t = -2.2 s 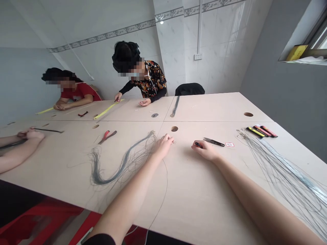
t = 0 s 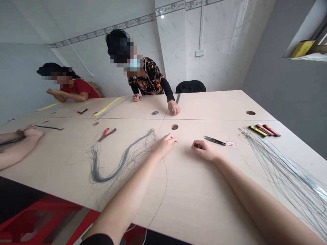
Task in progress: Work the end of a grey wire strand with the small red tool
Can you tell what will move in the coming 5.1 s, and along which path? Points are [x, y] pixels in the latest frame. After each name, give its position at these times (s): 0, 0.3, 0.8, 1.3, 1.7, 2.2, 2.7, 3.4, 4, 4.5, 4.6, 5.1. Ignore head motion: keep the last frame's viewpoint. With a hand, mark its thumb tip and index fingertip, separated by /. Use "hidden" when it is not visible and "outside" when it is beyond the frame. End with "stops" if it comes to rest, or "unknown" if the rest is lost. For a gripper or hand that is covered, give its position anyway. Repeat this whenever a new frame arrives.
small red lighter-like tool: [197, 145] [197, 145] [206, 137] [210, 135] [208, 137] [205, 137] [203, 138] [201, 139] [200, 143] stops
single grey wire strand: [176, 142] [178, 143] [179, 142] [181, 143] [182, 143] [181, 144] [181, 145] [182, 146] [186, 147] stops
left hand: [174, 142]/[177, 143] [174, 143]/[179, 143] [177, 143]/[179, 142] [177, 144]/[183, 144] [179, 144]/[182, 143] [179, 144]/[180, 146] [179, 143]/[180, 146] [180, 145]/[180, 146] [180, 145]/[185, 149] [184, 147]/[186, 150] [184, 147]/[186, 150] [187, 149]/[186, 149]
right hand: [192, 147]/[196, 151] [192, 148]/[196, 151] [197, 140]/[202, 144] [200, 136]/[207, 140] [198, 137]/[205, 142] [197, 139]/[202, 143] [195, 141]/[199, 145] [195, 142]/[200, 146] [191, 146]/[192, 148] [191, 150]/[190, 153] [191, 151]/[190, 154] [191, 148]/[191, 151]

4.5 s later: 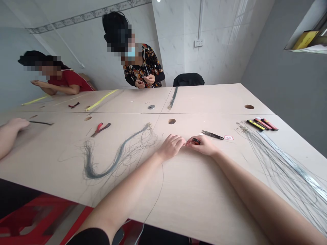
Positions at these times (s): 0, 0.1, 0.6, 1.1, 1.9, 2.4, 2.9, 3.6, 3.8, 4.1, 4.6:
right hand: [188, 145]/[187, 148] [188, 146]/[188, 149] [188, 143]/[188, 145] [186, 137]/[187, 140] [186, 140]/[185, 142] [186, 142]/[184, 144] stops

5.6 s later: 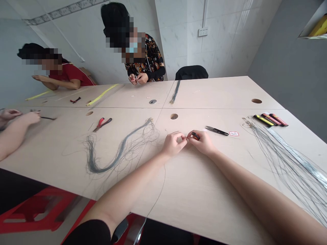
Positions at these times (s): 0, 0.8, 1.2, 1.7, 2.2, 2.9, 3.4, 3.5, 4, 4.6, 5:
right hand: [191, 139]/[189, 141] [191, 138]/[189, 140] [190, 139]/[188, 140] [191, 139]/[189, 141] [190, 140]/[189, 142] [191, 135]/[191, 137] [189, 133]/[196, 140] [191, 132]/[196, 142] [188, 139]/[196, 146] stops

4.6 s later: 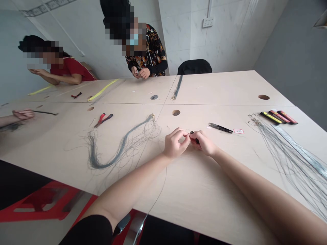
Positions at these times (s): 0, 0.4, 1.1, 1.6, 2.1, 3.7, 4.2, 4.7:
small red lighter-like tool: [195, 137] [194, 137] [201, 131] [199, 132] [201, 131] hidden hidden outside
single grey wire strand: [188, 133] [188, 133] [189, 132] [189, 133] [187, 130] [177, 134] stops
left hand: [186, 134]/[187, 139] [186, 135]/[187, 139] [186, 134]/[186, 139] [187, 134]/[186, 140] [179, 130]/[183, 130] [170, 122]/[177, 127] stops
right hand: [191, 136]/[198, 142] [191, 136]/[198, 142] [190, 132]/[190, 134] [191, 132]/[191, 136] [192, 131]/[193, 135] unknown

